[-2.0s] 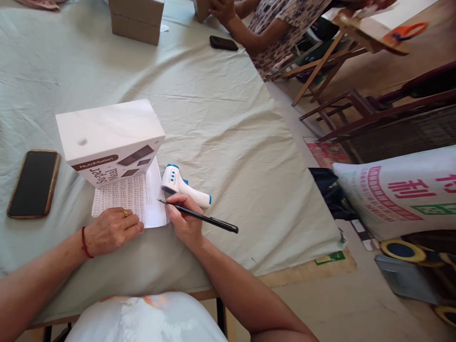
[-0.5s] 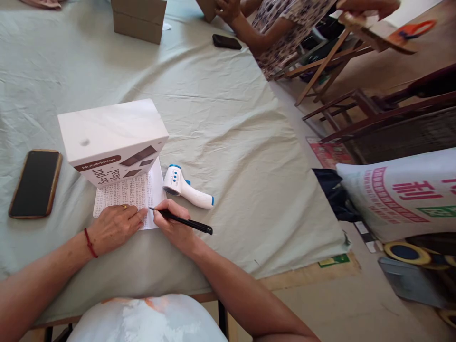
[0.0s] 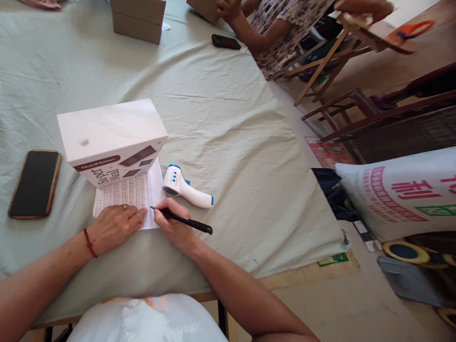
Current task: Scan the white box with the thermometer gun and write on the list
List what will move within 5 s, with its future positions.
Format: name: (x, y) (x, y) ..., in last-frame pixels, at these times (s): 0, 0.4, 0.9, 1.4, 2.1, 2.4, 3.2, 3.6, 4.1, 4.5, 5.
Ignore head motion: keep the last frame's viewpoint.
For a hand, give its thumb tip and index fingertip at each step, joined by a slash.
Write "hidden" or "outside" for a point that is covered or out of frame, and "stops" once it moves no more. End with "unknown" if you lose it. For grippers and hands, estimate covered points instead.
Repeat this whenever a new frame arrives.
white Super Meal box: (113, 143) (113, 143) (113, 143) (113, 143) (113, 143) (113, 143) (115, 143) (116, 143) (125, 157) stops
white and blue thermometer gun: (185, 188) (185, 188) (185, 188) (185, 188) (185, 188) (185, 188) (185, 188) (181, 188) (162, 211) (159, 208) (159, 208)
black pen: (182, 219) (184, 219) (186, 218) (184, 218) (186, 218) (186, 218) (157, 233) stops
right hand: (157, 209)/(158, 215) (158, 210)/(159, 216) (160, 209)/(160, 215) (159, 210)/(160, 216) (161, 209)/(162, 215) (161, 210)/(162, 216) (173, 204)/(159, 197) (180, 195)/(182, 179) (160, 218)/(157, 216) (154, 217)/(154, 214) (153, 217)/(155, 215)

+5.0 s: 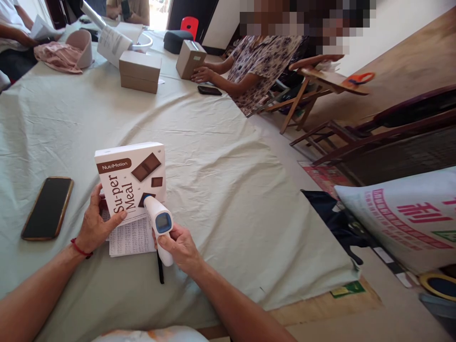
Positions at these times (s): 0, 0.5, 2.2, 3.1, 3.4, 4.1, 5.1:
white Super Meal box: (132, 182) (132, 182) (117, 171) (123, 174) stops
white and blue thermometer gun: (162, 229) (164, 231) (177, 232) (180, 214) stops
black pen: (160, 262) (160, 262) (160, 262) (160, 262) (160, 262) hidden (184, 245)
left hand: (125, 211)/(107, 185) (125, 213)/(107, 186) (109, 202)/(84, 177) (144, 250)/(147, 230) stops
right hand: (156, 237)/(158, 236) (158, 239)/(157, 237) (173, 224)/(166, 231) (174, 221)/(181, 208) (161, 235)/(159, 228) unknown

